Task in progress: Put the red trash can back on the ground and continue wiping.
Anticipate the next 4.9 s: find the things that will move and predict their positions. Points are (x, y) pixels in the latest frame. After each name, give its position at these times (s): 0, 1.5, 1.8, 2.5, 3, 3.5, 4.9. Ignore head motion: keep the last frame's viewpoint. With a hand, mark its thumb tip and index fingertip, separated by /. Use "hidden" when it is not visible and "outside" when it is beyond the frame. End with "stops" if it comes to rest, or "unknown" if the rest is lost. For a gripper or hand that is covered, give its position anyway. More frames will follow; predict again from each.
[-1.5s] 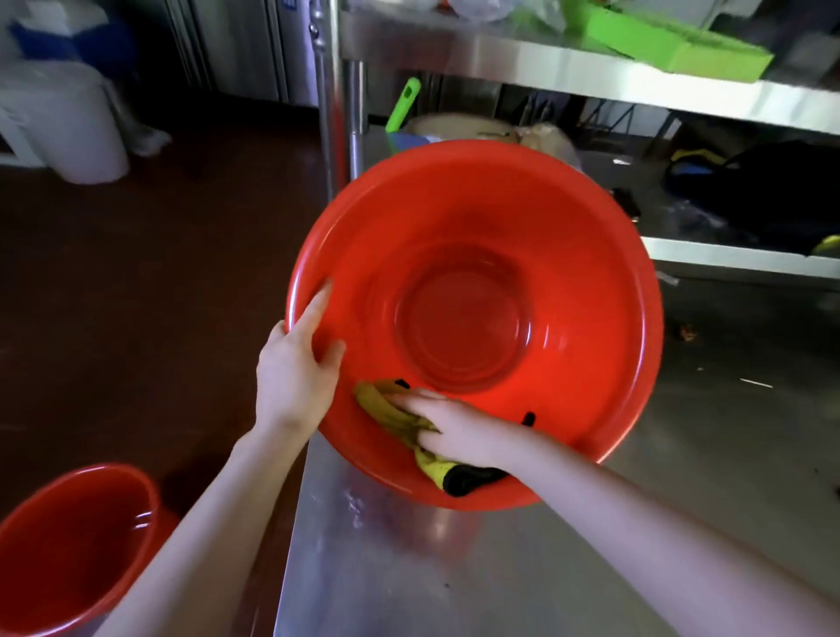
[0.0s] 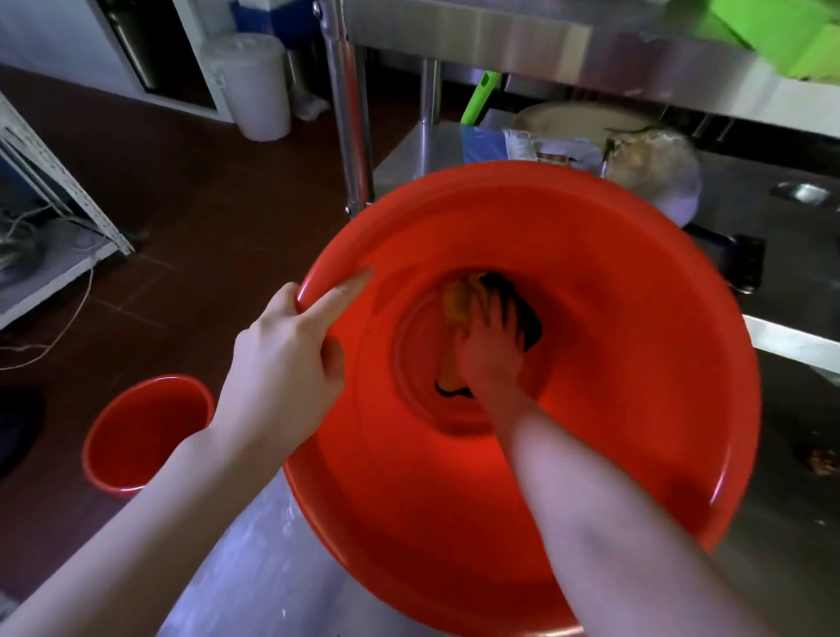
red plastic bucket (trash can): (512, 387) (488, 366) (497, 371) (517, 395) (521, 409) (531, 400) (547, 416)
yellow and black cloth: (486, 322) (443, 364) (445, 377) (485, 425) (535, 328) (487, 433) (517, 391)
left hand: (323, 341)/(367, 263) (307, 347)/(342, 275) (313, 349)/(349, 276) (340, 365)/(370, 290) (340, 390)/(371, 318) (346, 383)/(375, 310) (350, 382)/(384, 310)
right hand: (458, 333)/(475, 296) (408, 385)/(402, 356) (412, 398)/(400, 378) (494, 420)/(503, 393) (528, 323)/(523, 297) (502, 431)/(502, 418) (507, 448)/(489, 438)

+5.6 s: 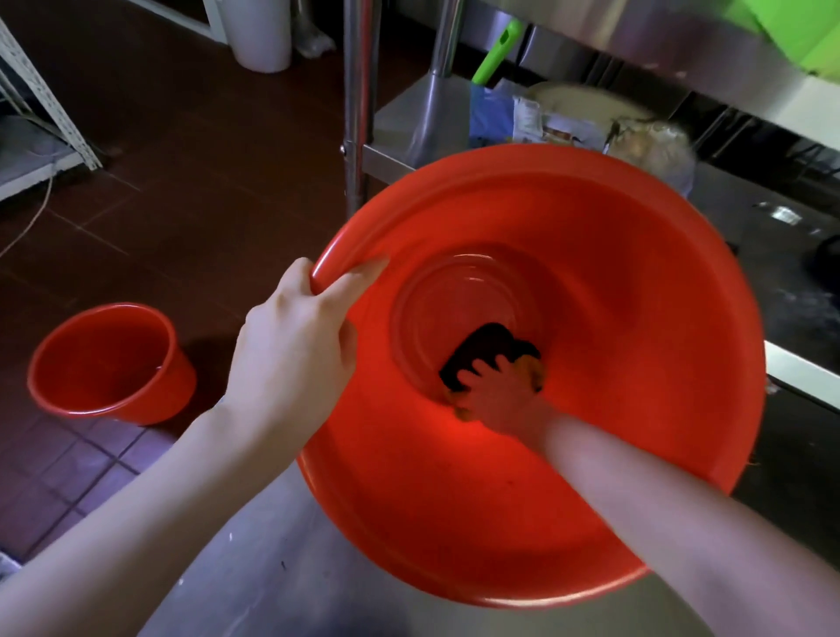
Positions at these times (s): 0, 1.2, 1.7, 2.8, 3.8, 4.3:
red plastic bucket (trash can): (522, 365) (514, 369) (483, 363) (349, 485) (295, 458) (313, 460)
yellow and black cloth: (491, 364) (411, 384) (394, 424) outside (306, 392) (369, 385)
left hand: (332, 314)/(375, 246) (332, 328)/(369, 255) (310, 322)/(341, 245) (428, 532)/(504, 451) (223, 200)/(258, 175) (208, 218)/(234, 189)
right hand: (469, 399)/(456, 389) (404, 388)/(375, 360) (399, 418)/(363, 381) outside (219, 337)/(255, 280) (295, 323)/(331, 284)

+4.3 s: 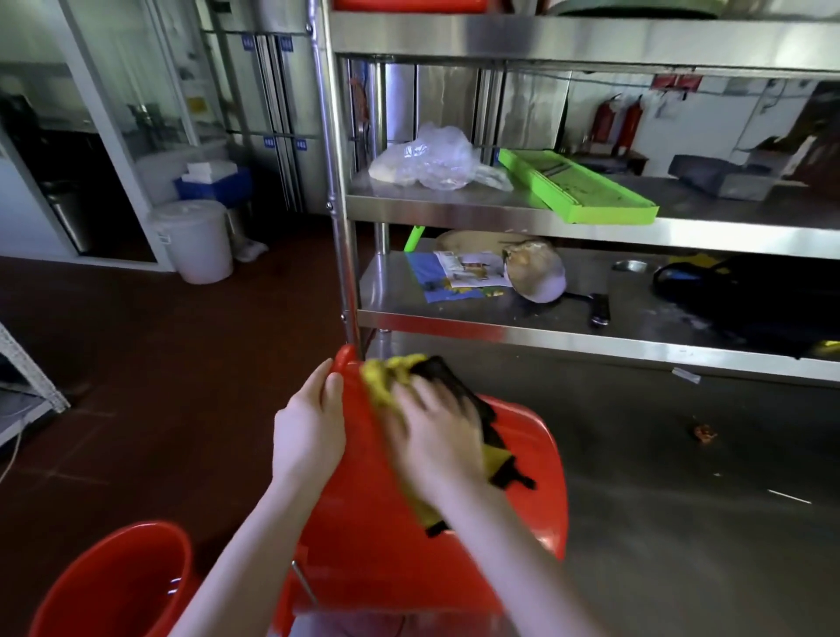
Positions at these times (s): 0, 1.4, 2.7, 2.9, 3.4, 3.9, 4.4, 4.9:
red plastic bucket (trash can): (423, 499) (453, 476) (458, 471) (453, 480) (458, 485) (440, 500) (467, 486) (466, 482)
yellow and black cloth: (440, 436) (421, 437) (544, 443) (449, 425) (548, 448) (413, 458) (551, 447) (520, 442)
left hand: (329, 369)/(327, 353) (338, 455)/(344, 419) (365, 435)/(357, 386) (353, 416)/(348, 377) (355, 467)/(351, 411) (324, 379)/(317, 359) (376, 423)/(365, 385) (370, 441)/(368, 391)
right hand: (389, 411)/(394, 388) (365, 412)/(373, 394) (529, 385)/(531, 384) (401, 394)/(407, 378) (520, 385)/(529, 385) (345, 444)/(343, 400) (531, 394)/(535, 387) (498, 385)/(502, 377)

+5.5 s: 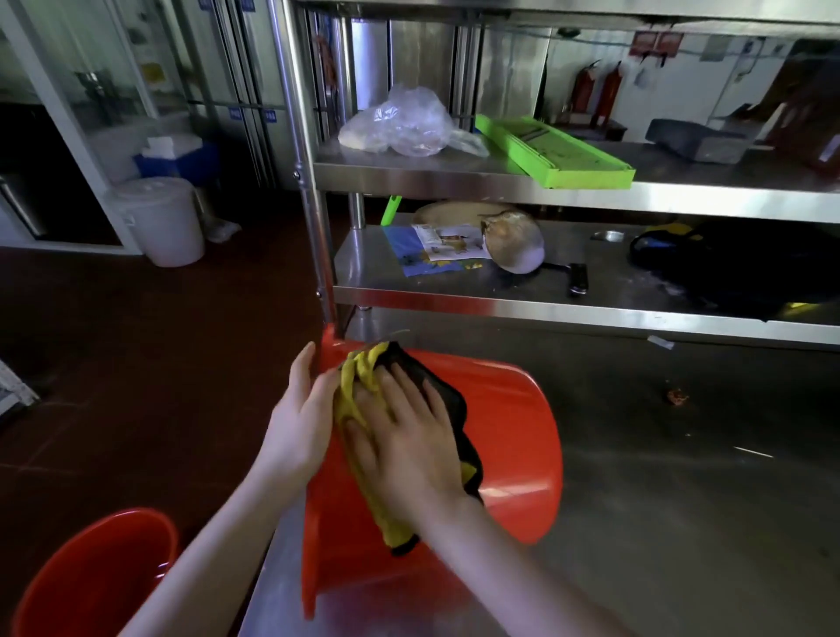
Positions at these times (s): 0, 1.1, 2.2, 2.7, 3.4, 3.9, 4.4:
red plastic bucket (trash can): (430, 466) (419, 429) (428, 442) (426, 447) (418, 452) (418, 441) (426, 447)
yellow and black cloth: (409, 440) (483, 400) (498, 415) (402, 415) (411, 414) (388, 402) (439, 437)
left hand: (334, 365)/(316, 331) (328, 425)/(321, 376) (350, 377)/(304, 310) (331, 387)/(297, 327) (317, 470)/(285, 407) (333, 469)/(300, 411) (341, 377)/(317, 311)
right hand: (355, 421)/(358, 388) (471, 355)/(478, 348) (486, 368)/(489, 366) (376, 375)/(377, 355) (386, 375)/(388, 359) (340, 379)/(341, 362) (413, 418)/(413, 383)

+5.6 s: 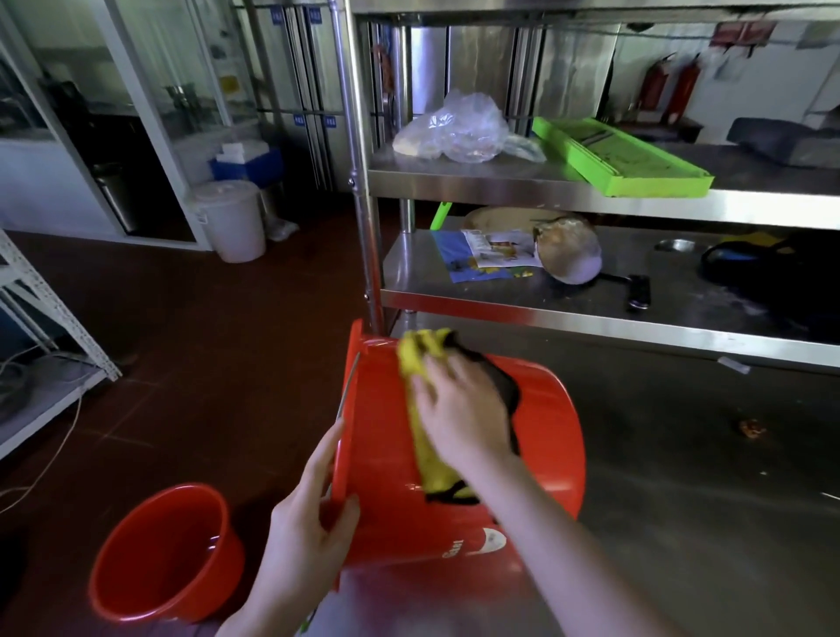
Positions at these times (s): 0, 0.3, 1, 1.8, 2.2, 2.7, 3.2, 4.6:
red plastic bucket (trash can): (457, 453) (450, 457) (457, 455) (462, 463) (468, 461) (471, 476) (478, 482) (350, 441)
yellow and black cloth: (455, 414) (521, 397) (440, 449) (450, 453) (512, 397) (477, 451) (538, 406) (542, 557)
left hand: (346, 505)/(340, 423) (351, 526)/(345, 444) (370, 360)/(361, 331) (373, 337)/(360, 322) (391, 373)/(365, 331) (390, 398)/(374, 347) (393, 448)/(370, 394) (400, 485)/(402, 424)
right hand: (424, 377)/(432, 361) (481, 351)/(481, 347) (399, 428)/(399, 394) (409, 435)/(407, 397) (494, 344)/(493, 340) (440, 434)/(428, 405) (508, 362)/(510, 354) (390, 371)/(443, 338)

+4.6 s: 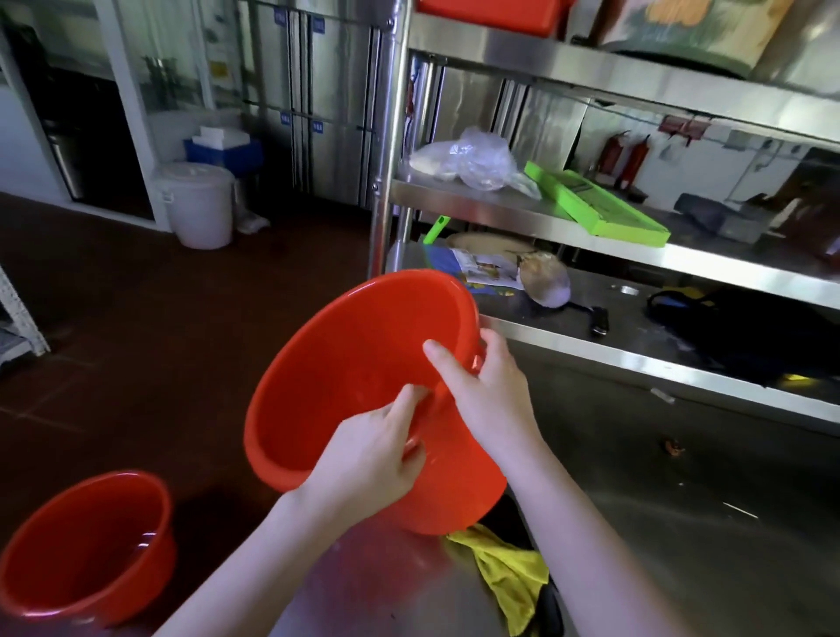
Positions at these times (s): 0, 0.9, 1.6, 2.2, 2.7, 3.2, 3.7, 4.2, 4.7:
red plastic bucket (trash can): (383, 401) (267, 394) (106, 362) (184, 418) (250, 460) (256, 459) (254, 451) (269, 456) (287, 462)
left hand: (421, 443)/(428, 391) (133, 472)/(125, 436) outside (95, 443)/(96, 415) (189, 476)/(186, 457) (206, 471)/(200, 458) (206, 484)/(207, 468) (223, 498)/(230, 479) (239, 500)/(252, 475)
right hand: (432, 342)/(466, 324) (360, 353)/(374, 291) (206, 349)/(230, 309) (255, 436)/(280, 398) (300, 481)/(317, 454) (300, 477)/(312, 456) (273, 492)/(277, 485) (292, 497)/(298, 486) (305, 505)/(315, 494)

